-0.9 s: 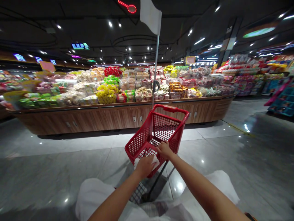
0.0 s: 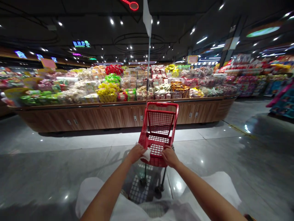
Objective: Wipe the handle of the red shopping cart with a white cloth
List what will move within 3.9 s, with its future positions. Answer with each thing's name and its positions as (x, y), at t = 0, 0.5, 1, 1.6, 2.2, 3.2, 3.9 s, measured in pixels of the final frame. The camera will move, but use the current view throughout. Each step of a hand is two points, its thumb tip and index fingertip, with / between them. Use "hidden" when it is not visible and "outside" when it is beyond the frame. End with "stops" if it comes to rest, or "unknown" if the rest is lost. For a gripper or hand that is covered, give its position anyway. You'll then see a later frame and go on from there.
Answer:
white cloth: (145, 153) (157, 155) (149, 155) (153, 156) (150, 156) (146, 153) (143, 154)
left hand: (145, 155)/(148, 152) (160, 159)/(159, 154) (164, 161)/(160, 153) (160, 161)/(159, 155) (158, 161)/(158, 156) (147, 159)/(149, 154) (144, 159)/(146, 154)

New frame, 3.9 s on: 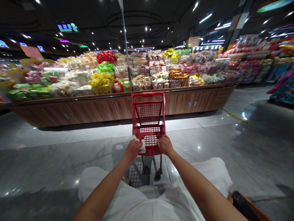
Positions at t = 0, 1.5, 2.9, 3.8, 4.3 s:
red shopping cart: (149, 126) (152, 127) (139, 130) stops
white cloth: (139, 144) (148, 140) (138, 135) (138, 137) (122, 131)
left hand: (141, 149)/(143, 144) (147, 145)/(151, 144) (144, 139)/(145, 135) (148, 141)/(147, 134) (126, 133)/(128, 128)
right hand: (157, 140)/(158, 145) (163, 146)/(165, 150) (156, 141)/(157, 140) (156, 141)/(157, 141) (161, 140)/(162, 141)

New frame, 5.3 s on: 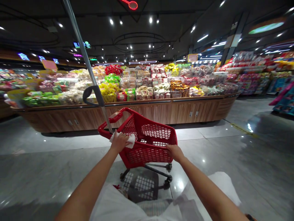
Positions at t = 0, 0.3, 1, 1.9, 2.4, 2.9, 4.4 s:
red shopping cart: (143, 141) (142, 140) (143, 141) (144, 143) (146, 141) (154, 137) (157, 138)
white cloth: (126, 140) (139, 145) (126, 140) (124, 140) (114, 133) (139, 138) (149, 131)
left hand: (130, 141)/(129, 138) (147, 148)/(145, 143) (128, 143)/(128, 141) (123, 142)/(129, 140) (117, 134)/(115, 135) (139, 143)/(140, 141) (149, 126)/(149, 127)
right hand: (166, 150)/(167, 151) (164, 152)/(165, 153) (166, 148)/(166, 150) (159, 147)/(156, 146) (157, 143)/(159, 139) (148, 136)/(144, 139) (156, 136)/(161, 128)

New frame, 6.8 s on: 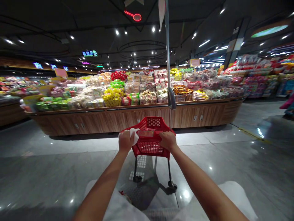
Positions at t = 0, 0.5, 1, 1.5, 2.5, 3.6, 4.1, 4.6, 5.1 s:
red shopping cart: (151, 140) (151, 141) (150, 140) (151, 138) (153, 144) (154, 144) (159, 143) (165, 139) (168, 140)
white cloth: (133, 136) (146, 134) (127, 137) (150, 145) (157, 144) (136, 153) (143, 161) (155, 166) (147, 157)
left hand: (134, 133)/(132, 134) (151, 129)/(147, 133) (127, 135)/(127, 138) (151, 144)/(151, 144) (155, 141)/(155, 144) (137, 153)/(137, 148) (141, 162)/(144, 157) (154, 167)/(156, 164) (149, 160)/(152, 157)
right hand: (162, 140)/(161, 138) (163, 141)/(162, 139) (164, 140)/(163, 137) (156, 142)/(152, 130) (172, 141)/(174, 146) (168, 140)/(170, 139) (170, 151)/(165, 145) (162, 167)/(160, 166) (163, 163)/(162, 166)

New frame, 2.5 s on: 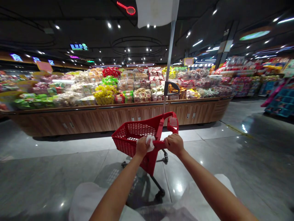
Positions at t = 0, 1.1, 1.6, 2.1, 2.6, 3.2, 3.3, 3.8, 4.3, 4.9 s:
red shopping cart: (146, 142) (148, 142) (152, 142) (158, 138) (161, 138) (158, 137) (157, 137) (153, 137) (148, 135) (145, 137)
white cloth: (150, 143) (129, 152) (136, 160) (148, 165) (140, 156) (143, 154) (149, 157) (144, 154) (144, 156) (140, 160)
left hand: (148, 140)/(149, 143) (130, 153)/(130, 147) (134, 161)/(137, 157) (147, 166)/(150, 162) (142, 159)/(145, 155) (144, 157)/(144, 154) (151, 159)/(151, 155) (143, 156)/(144, 151) (146, 157)/(147, 150) (140, 161)/(142, 156)
right hand: (165, 139)/(166, 144) (161, 138)/(163, 138) (163, 149)/(158, 143) (155, 165)/(153, 165) (156, 161)/(155, 164) (158, 160)/(160, 161) (159, 158)/(159, 160) (159, 154)/(159, 156) (146, 143)/(147, 142) (152, 165)/(147, 154)

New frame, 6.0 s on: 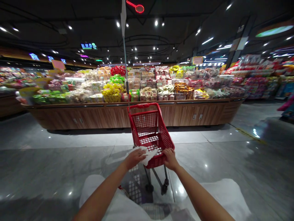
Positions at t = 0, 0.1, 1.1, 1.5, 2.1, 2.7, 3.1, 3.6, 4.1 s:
red shopping cart: (151, 135) (151, 135) (150, 137) (146, 142) (144, 141) (145, 142) (147, 142) (151, 141) (162, 137)
white cloth: (145, 154) (145, 150) (145, 144) (140, 144) (151, 149) (126, 141) (137, 143) (117, 125) (142, 135)
left hand: (142, 157)/(147, 156) (139, 153)/(144, 152) (152, 147)/(151, 142) (146, 147)/(146, 141) (164, 149)/(160, 147) (134, 141)/(133, 138) (135, 145)/(142, 142) (115, 128)/(117, 126) (150, 138)/(146, 140)
right hand: (165, 161)/(162, 156) (168, 158)/(165, 155) (166, 152)/(167, 156) (169, 149)/(170, 152) (165, 150)/(165, 152) (165, 149)/(166, 151) (168, 149)/(169, 152) (178, 143)/(175, 141) (152, 133)/(153, 136)

